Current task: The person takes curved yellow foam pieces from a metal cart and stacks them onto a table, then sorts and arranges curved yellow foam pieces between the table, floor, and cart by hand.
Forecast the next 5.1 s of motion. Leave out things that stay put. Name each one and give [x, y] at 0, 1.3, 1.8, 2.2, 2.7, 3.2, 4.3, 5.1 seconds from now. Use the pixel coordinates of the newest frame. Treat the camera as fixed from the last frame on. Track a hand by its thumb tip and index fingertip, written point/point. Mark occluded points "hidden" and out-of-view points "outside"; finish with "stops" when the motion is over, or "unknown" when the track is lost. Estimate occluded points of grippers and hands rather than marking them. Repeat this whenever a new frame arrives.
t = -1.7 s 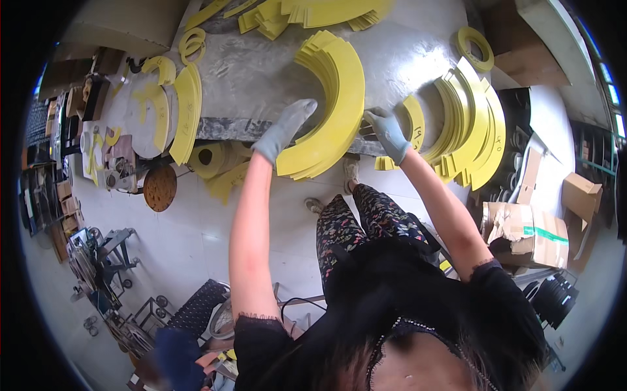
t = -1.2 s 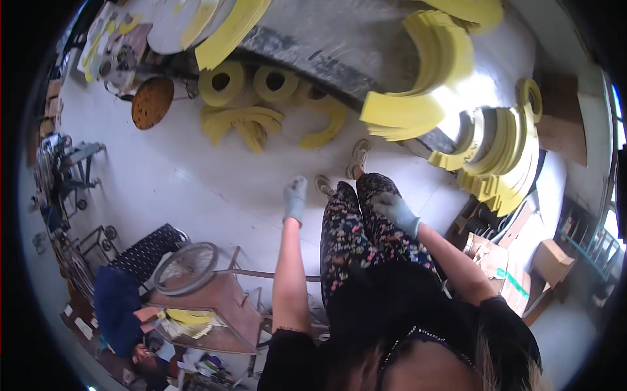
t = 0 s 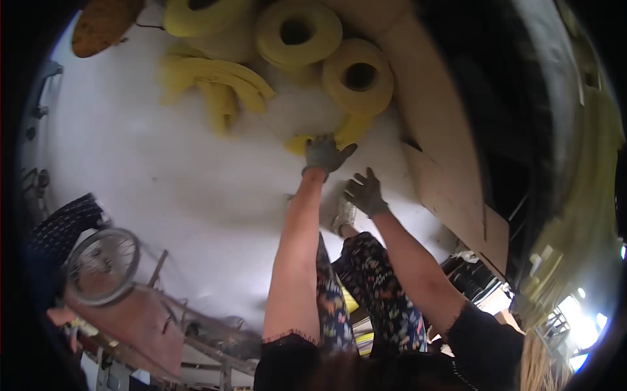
large stack of wide yellow foam arcs: [597, 205] [597, 205] [597, 205] [612, 212] hidden hidden hidden hidden
bundle of medium yellow foam arcs: [341, 137] [293, 261] outside hidden [552, 117] [572, 121] hidden hidden
left hand: [354, 145]/[333, 129] [300, 260]/[305, 261] unknown
right hand: [368, 168]/[353, 173] [316, 267]/[306, 273] outside/[552, 373] [607, 218]/[616, 203] [609, 223]/[610, 209] [614, 231]/[614, 214] unknown

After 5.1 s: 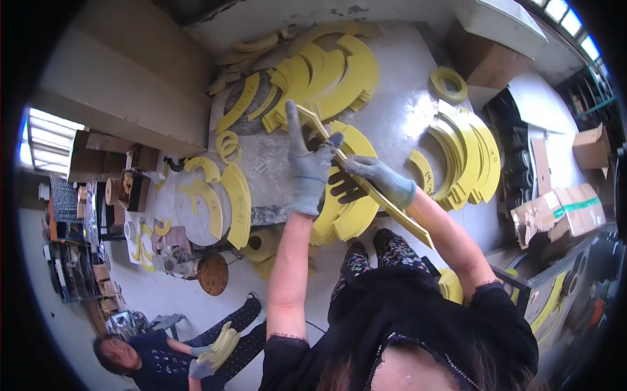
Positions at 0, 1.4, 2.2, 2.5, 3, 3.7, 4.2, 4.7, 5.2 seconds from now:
bundle of medium yellow foam arcs: [326, 205] [324, 179] [331, 178] [332, 177] [288, 169] [281, 192] stops
small stack of narrow numbered yellow arcs: [424, 173] [424, 173] [424, 173] [424, 173] [424, 173] [427, 182] [422, 174] [401, 77] [408, 81]
thin bunch of wide yellow foam arcs: [355, 174] [368, 168] hidden hidden hidden hidden hidden hidden hidden
left hand: [341, 134]/[290, 104] [337, 197]/[314, 179] [346, 196]/[332, 188] [342, 197]/[328, 188] [285, 192]/[283, 184] [405, 207]/[404, 195] [426, 190]/[418, 188] [406, 92]/[396, 85] [410, 106]/[397, 87]
right hand: [348, 160]/[334, 165] [326, 178]/[334, 167] [336, 158]/[325, 164] [339, 157]/[326, 167] [281, 168]/[282, 180] [410, 200]/[405, 199] [407, 194]/[416, 194] [429, 204]/[426, 201] [460, 162]/[476, 161]

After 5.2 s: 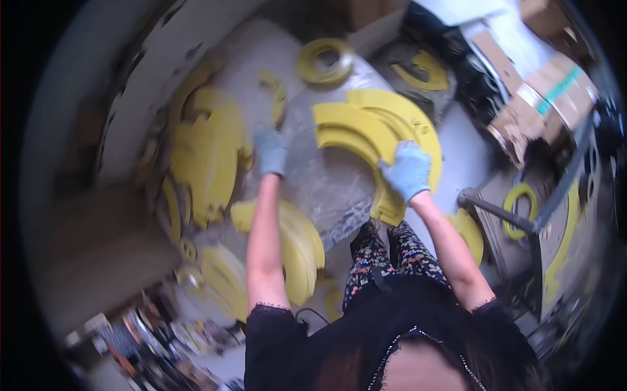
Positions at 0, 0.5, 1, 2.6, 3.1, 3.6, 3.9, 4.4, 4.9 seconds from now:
large stack of wide yellow foam arcs: [295, 239] [286, 234] [278, 251] [304, 282] stops
thin bunch of long yellow foam arcs: [380, 142] [369, 154] [296, 215] [310, 249] [301, 249] [299, 261] [296, 270] [298, 281] [291, 294]
left hand: [295, 130]/[270, 117] [294, 242]/[281, 249] [290, 248]/[288, 252] [276, 274]/[208, 269] [252, 276]/[202, 281] [251, 297]/[191, 317] [254, 304]/[189, 324] [268, 307]/[182, 322] [245, 318]/[183, 322]
right hand: [383, 163]/[405, 147] [380, 171]/[383, 170] [316, 234]/[313, 225] [344, 270]/[330, 232] [335, 271]/[328, 234] [325, 281]/[319, 241] [324, 285]/[318, 252] [336, 287]/[329, 267] [330, 305]/[325, 283]

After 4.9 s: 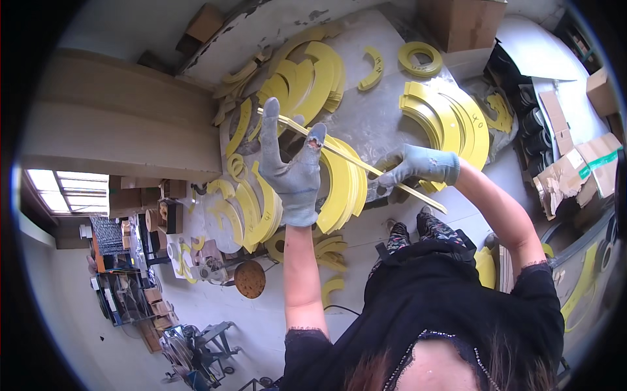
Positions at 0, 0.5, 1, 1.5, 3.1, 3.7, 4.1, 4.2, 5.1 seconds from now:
large stack of wide yellow foam arcs: [345, 181] [345, 181] [345, 181] [345, 181] [407, 144] [421, 137] stops
thin bunch of long yellow foam arcs: [353, 159] [346, 161] [340, 151] [343, 170] hidden hidden hidden hidden hidden
left hand: [323, 129]/[273, 103] [281, 115]/[246, 92] [271, 106]/[234, 82] [295, 144]/[286, 133] [387, 132]/[398, 139] [421, 222]/[415, 212] [411, 289]/[407, 285] [409, 306]/[407, 302] [395, 360]/[395, 357]
right hand: [381, 181]/[376, 180] [364, 175]/[368, 183] [352, 171]/[358, 177] [354, 195]/[354, 189] [462, 128]/[459, 128] [442, 160]/[436, 148] [399, 271]/[389, 267] [393, 277]/[386, 272] [354, 352]/[355, 349]

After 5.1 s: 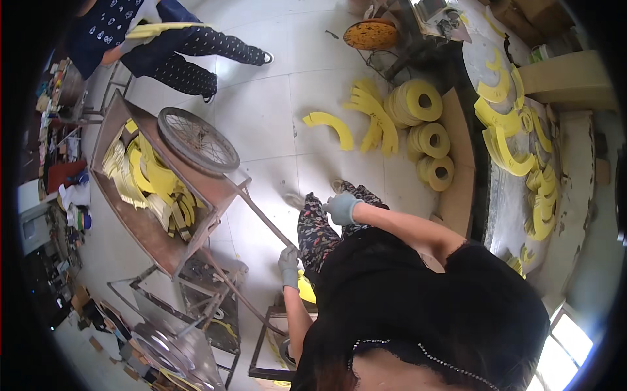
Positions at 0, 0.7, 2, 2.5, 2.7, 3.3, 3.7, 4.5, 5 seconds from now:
yellow foam arc with black handwriting: hidden hidden [108, 127] [115, 139] [117, 136] [106, 144] stops
left hand: [294, 248]/[294, 245] [228, 217]/[230, 216] [166, 152]/[169, 151] [117, 151]/[115, 159] [119, 147]/[119, 155] [119, 154]/[121, 155] [119, 149]/[120, 149] [134, 104]/[133, 107] [131, 105]/[129, 109]
right hand: [336, 215]/[331, 209] [247, 197]/[247, 190] [137, 115]/[138, 115] [131, 136]/[137, 126] [132, 134]/[140, 127] [127, 139]/[131, 141] [131, 137]/[137, 139] [128, 131]/[132, 137] [125, 135]/[128, 138]

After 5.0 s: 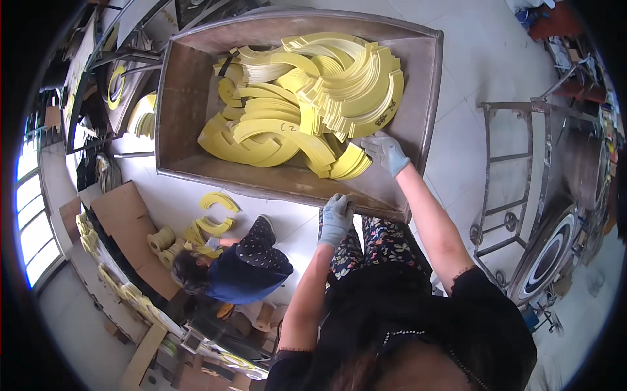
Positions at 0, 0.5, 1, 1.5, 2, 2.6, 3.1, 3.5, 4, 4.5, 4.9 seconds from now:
yellow foam arc with black handwriting: [388, 106] [388, 106] [388, 106] [388, 106] [388, 106] [388, 106] [396, 100] [394, 108] [400, 112] [399, 112] [372, 74]
left hand: [351, 204]/[353, 197] [352, 203]/[354, 198] [351, 202]/[352, 198] [355, 204]/[353, 201] [356, 203]/[356, 200] [356, 192]/[359, 184] [382, 105]/[353, 69] [363, 108]/[355, 72] [366, 144]/[372, 119] [359, 131]/[364, 114] [330, 102]/[334, 97]
right hand: [370, 135]/[365, 130] [372, 142]/[367, 129] [372, 148]/[371, 129] [370, 137]/[360, 135] [379, 130]/[371, 131] [393, 117]/[381, 122] [366, 118]/[369, 120] [365, 121]/[372, 126] [377, 139]/[375, 136] [387, 129]/[370, 127] [384, 127]/[367, 124]

